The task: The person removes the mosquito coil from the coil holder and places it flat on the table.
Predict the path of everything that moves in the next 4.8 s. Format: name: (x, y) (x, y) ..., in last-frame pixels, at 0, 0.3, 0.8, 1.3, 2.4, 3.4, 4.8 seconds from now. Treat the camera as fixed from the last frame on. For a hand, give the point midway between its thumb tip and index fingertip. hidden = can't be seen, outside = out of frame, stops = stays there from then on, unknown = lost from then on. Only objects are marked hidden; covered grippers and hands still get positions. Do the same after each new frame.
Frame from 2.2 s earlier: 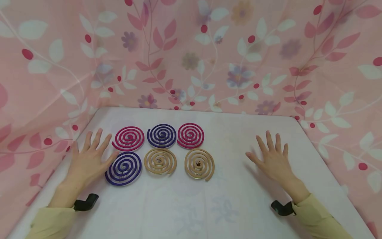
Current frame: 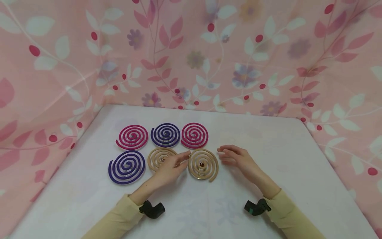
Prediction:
tan spiral mosquito coil: (203, 165) (203, 165) (203, 164) (204, 164) (208, 160) (217, 149) (224, 127)
left hand: (188, 158) (188, 160) (189, 161) (188, 160) (192, 158) (201, 147) (210, 127)
right hand: (220, 150) (219, 153) (218, 154) (218, 154) (221, 155) (231, 147) (238, 126)

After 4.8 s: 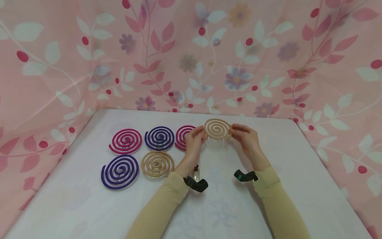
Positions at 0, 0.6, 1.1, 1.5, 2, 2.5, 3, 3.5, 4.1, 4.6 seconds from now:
tan spiral mosquito coil: (217, 129) (219, 121) (221, 124) (222, 128) (221, 131) stops
left hand: (204, 129) (206, 122) (209, 125) (210, 128) (211, 132) (212, 132) (212, 133) (212, 133) stops

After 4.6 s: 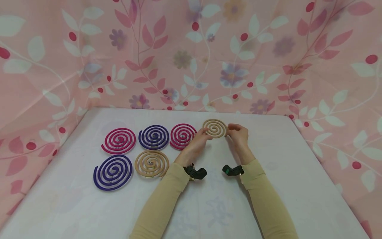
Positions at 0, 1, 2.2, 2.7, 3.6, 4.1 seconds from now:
left hand: (210, 133) (201, 135) (169, 129) stops
right hand: (226, 129) (218, 123) (206, 125) (204, 127) (202, 132) (199, 135)

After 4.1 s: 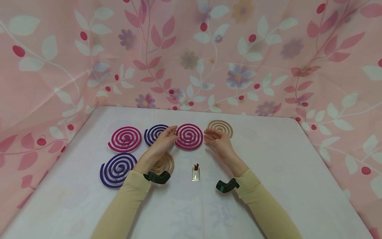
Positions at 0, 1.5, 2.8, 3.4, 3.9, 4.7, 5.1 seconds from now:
pink spiral mosquito coil: (189, 137) (189, 136) (192, 134) (195, 134) (196, 134) (201, 133) (205, 132)
left hand: (176, 131) (175, 131) (177, 130) (179, 130) (180, 131) (186, 133) (189, 132)
right hand: (205, 136) (202, 137) (205, 135) (207, 133) (209, 133) (214, 130) (218, 128)

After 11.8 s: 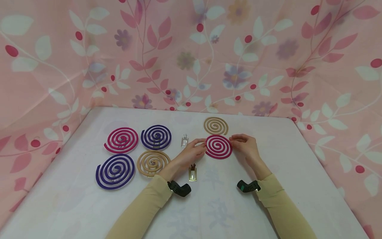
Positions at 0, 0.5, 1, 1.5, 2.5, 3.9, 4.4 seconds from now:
left hand: (205, 144) (204, 144) (203, 143) (178, 146) (138, 149) (140, 156) (140, 157)
right hand: (231, 139) (229, 139) (229, 136) (219, 136) (176, 142) (167, 160) (166, 163)

